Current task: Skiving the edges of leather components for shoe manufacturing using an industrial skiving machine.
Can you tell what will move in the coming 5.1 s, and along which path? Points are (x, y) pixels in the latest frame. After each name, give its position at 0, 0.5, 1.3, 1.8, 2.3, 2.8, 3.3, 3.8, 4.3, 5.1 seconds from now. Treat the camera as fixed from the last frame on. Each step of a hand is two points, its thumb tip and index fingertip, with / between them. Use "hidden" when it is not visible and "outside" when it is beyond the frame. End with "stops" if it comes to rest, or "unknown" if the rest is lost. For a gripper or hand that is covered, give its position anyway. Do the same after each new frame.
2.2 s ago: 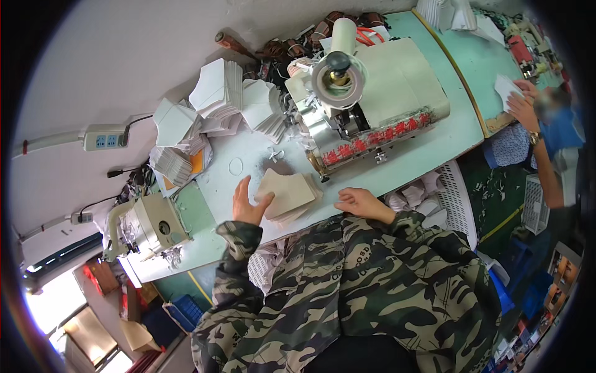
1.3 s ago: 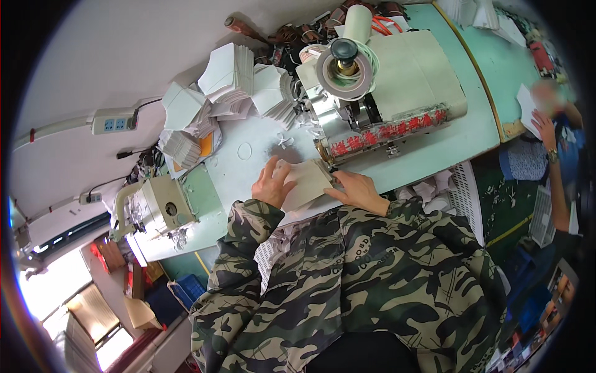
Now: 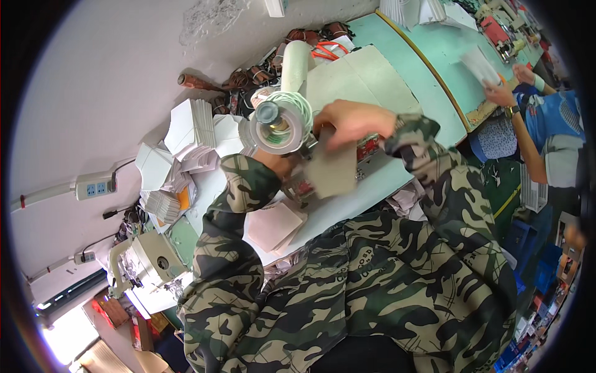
beige and white leather piece: (332, 166) (307, 191) (373, 91) (373, 91) (373, 91) (373, 91) hidden hidden hidden hidden
beige and white leather piece: (272, 226) (272, 226) (284, 224) (301, 205) (335, 161) (307, 192) (378, 92) stops
beige and white leather piece: hidden hidden hidden hidden hidden (270, 219) (270, 219) (270, 219) (291, 195) (309, 194)
left hand: (298, 160)/(298, 153) (290, 166)/(284, 172) (270, 218)/(266, 212) (293, 187)/(291, 187) (290, 176)/(292, 177) (291, 169)/(285, 175) (253, 214)/(248, 204) (252, 213)/(249, 204) (281, 178)/(278, 180) (286, 175)/(283, 186)
right hand: (330, 145)/(321, 131) (329, 189)/(330, 190) (294, 224)/(305, 228) (318, 190)/(319, 189) (334, 147)/(327, 136) (329, 190)/(327, 191) (366, 150)/(366, 130) (286, 130)/(306, 103) (337, 140)/(328, 124) (325, 191)/(328, 186)

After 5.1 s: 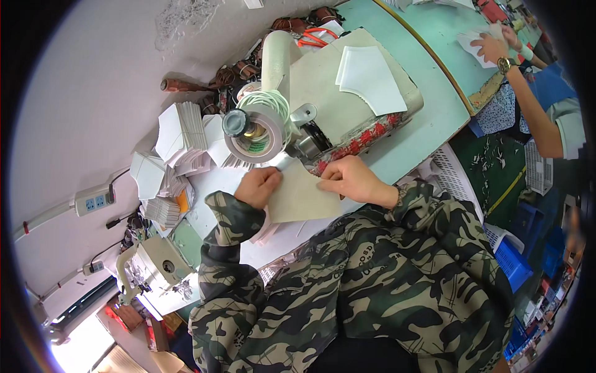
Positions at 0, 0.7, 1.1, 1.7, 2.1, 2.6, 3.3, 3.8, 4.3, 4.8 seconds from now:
beige and white leather piece: (302, 195) (374, 79) (374, 79) (374, 79) (374, 79) (374, 79) (374, 79) (374, 79) hidden hidden
beige and white leather piece: (259, 230) (259, 230) (259, 230) (249, 232) (292, 217) (306, 183) (334, 158) (300, 193) (385, 74) (385, 74)
left hand: (280, 173)/(278, 184) (251, 213)/(246, 201) (250, 213)/(247, 202) (252, 209)/(255, 198) (279, 183)/(284, 182) (294, 159)/(292, 147) (300, 170)/(297, 167) (272, 178)/(275, 186) (256, 173)/(250, 167) (246, 213)/(243, 201)
right hand: (322, 187)/(325, 182) (340, 167)/(336, 148) (306, 152)/(305, 123) (321, 173)/(317, 157) (314, 187)/(314, 183) (320, 143)/(313, 123) (337, 143)/(335, 127) (327, 195)/(329, 194) (387, 123)/(383, 106) (324, 179)/(324, 163)

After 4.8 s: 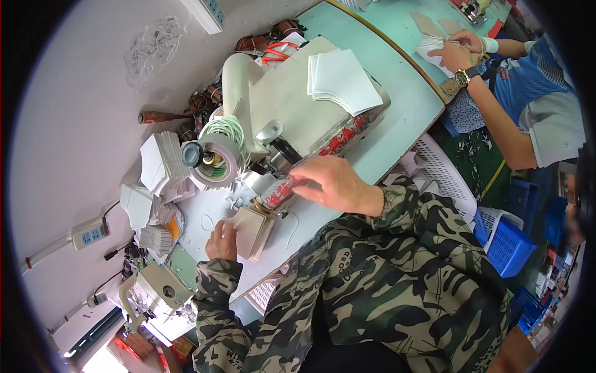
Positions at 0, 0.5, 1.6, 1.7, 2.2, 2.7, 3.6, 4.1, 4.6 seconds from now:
beige and white leather piece: (246, 231) (246, 231) (302, 202) (288, 210) (331, 80) stops
beige and white leather piece: hidden hidden hidden hidden (249, 234) (249, 234) (262, 212) (285, 194) (308, 167)
left hand: (234, 232)/(229, 221) (237, 231)/(229, 224) (267, 200)/(280, 206) (263, 197)/(271, 208) (233, 208)/(225, 198) (239, 232)/(233, 224) (250, 196)/(248, 200) (269, 178)/(267, 172) (257, 183)/(261, 189)
right hand: (298, 191)/(295, 175) (337, 90)/(347, 57) (312, 176)/(311, 168) (306, 194)/(308, 188) (350, 112)/(346, 96) (306, 189)/(303, 177) (298, 168)/(294, 155) (302, 152)/(292, 134) (301, 145)/(288, 127)

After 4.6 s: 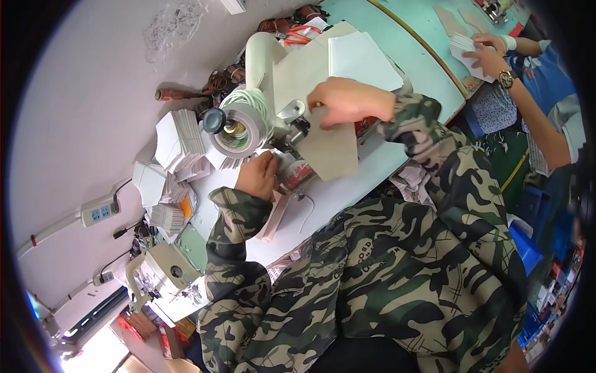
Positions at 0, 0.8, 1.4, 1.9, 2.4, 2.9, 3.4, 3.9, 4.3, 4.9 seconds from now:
beige and white leather piece: (330, 149) (365, 56) (376, 62) (376, 62) (376, 62) hidden hidden hidden hidden hidden
beige and white leather piece: hidden (261, 213) (279, 212) (325, 151) (306, 191) (373, 63) stops
beige and white leather piece: hidden hidden hidden (261, 211) (261, 211) (261, 211) (261, 211) (261, 211) (287, 210) (323, 167)
left hand: (276, 162)/(280, 169) (251, 189)/(244, 179) (264, 196)/(266, 198) (285, 156)/(283, 155) (281, 179)/(285, 187) (251, 168)/(243, 167) (251, 209)/(244, 197) (256, 203)/(251, 190) (274, 190)/(276, 189) (287, 181)/(301, 185)
right hand: (325, 125)/(312, 107) (384, 94)/(382, 78) (327, 153)/(326, 140) (316, 124)/(306, 108) (323, 176)/(322, 172) (385, 99)/(383, 82) (210, 145)/(205, 108) (358, 59)/(379, 34) (325, 139)/(322, 123) (331, 145)/(329, 137)

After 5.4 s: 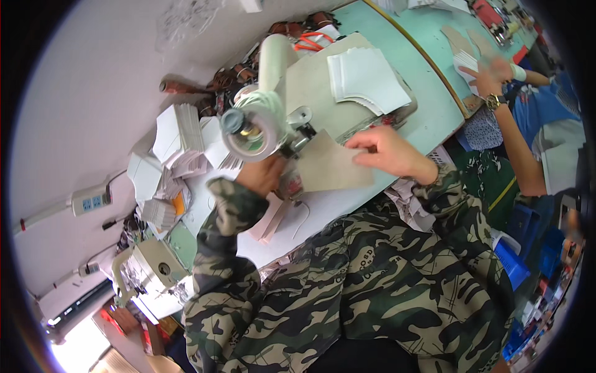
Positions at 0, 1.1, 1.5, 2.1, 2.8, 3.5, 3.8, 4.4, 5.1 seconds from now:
beige and white leather piece: (331, 165) (364, 75) (364, 75) (364, 75) hidden hidden hidden hidden hidden
beige and white leather piece: (265, 217) (260, 216) (280, 201) (323, 170) (366, 76) stops
beige and white leather piece: hidden hidden hidden hidden (261, 221) (266, 232) (283, 192) (301, 172) (297, 196)
left hand: (282, 162)/(278, 169) (247, 216)/(240, 205) (265, 188)/(264, 199) (283, 183)/(291, 183) (250, 190)/(239, 181) (249, 215)/(252, 218) (272, 166)/(274, 159) (272, 164)/(272, 159) (263, 190)/(264, 201)
right hand: (358, 160)/(349, 149) (329, 182)/(325, 171) (317, 169)/(314, 158) (328, 147)/(324, 135) (377, 126)/(374, 104) (285, 144)/(285, 117) (312, 160)/(306, 142) (307, 143)/(295, 124) (318, 184)/(316, 176)

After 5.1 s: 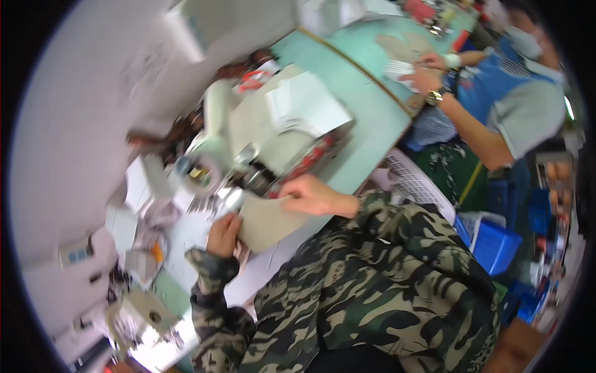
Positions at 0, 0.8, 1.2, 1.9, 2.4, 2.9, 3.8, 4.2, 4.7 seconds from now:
beige and white leather piece: (269, 220) (304, 85) (315, 103) (315, 103) (315, 103) (315, 103) hidden hidden hidden
beige and white leather piece: (231, 247) (231, 247) (231, 247) (252, 220) (263, 209) (289, 195) (321, 102) stops
left hand: (238, 218)/(240, 228) (220, 219)/(210, 209) (224, 236)/(218, 230) (248, 200)/(245, 201) (243, 196)/(243, 193) (253, 210)/(265, 207) (226, 235)/(220, 221) (227, 239)/(219, 230) (224, 236)/(221, 226)
right hand: (286, 207)/(284, 200) (329, 115)/(330, 102) (280, 220)/(273, 205) (286, 188)/(284, 172) (276, 173)/(262, 154) (298, 176)/(304, 167) (334, 138)/(330, 110) (295, 191)/(295, 173) (282, 194)/(278, 175)

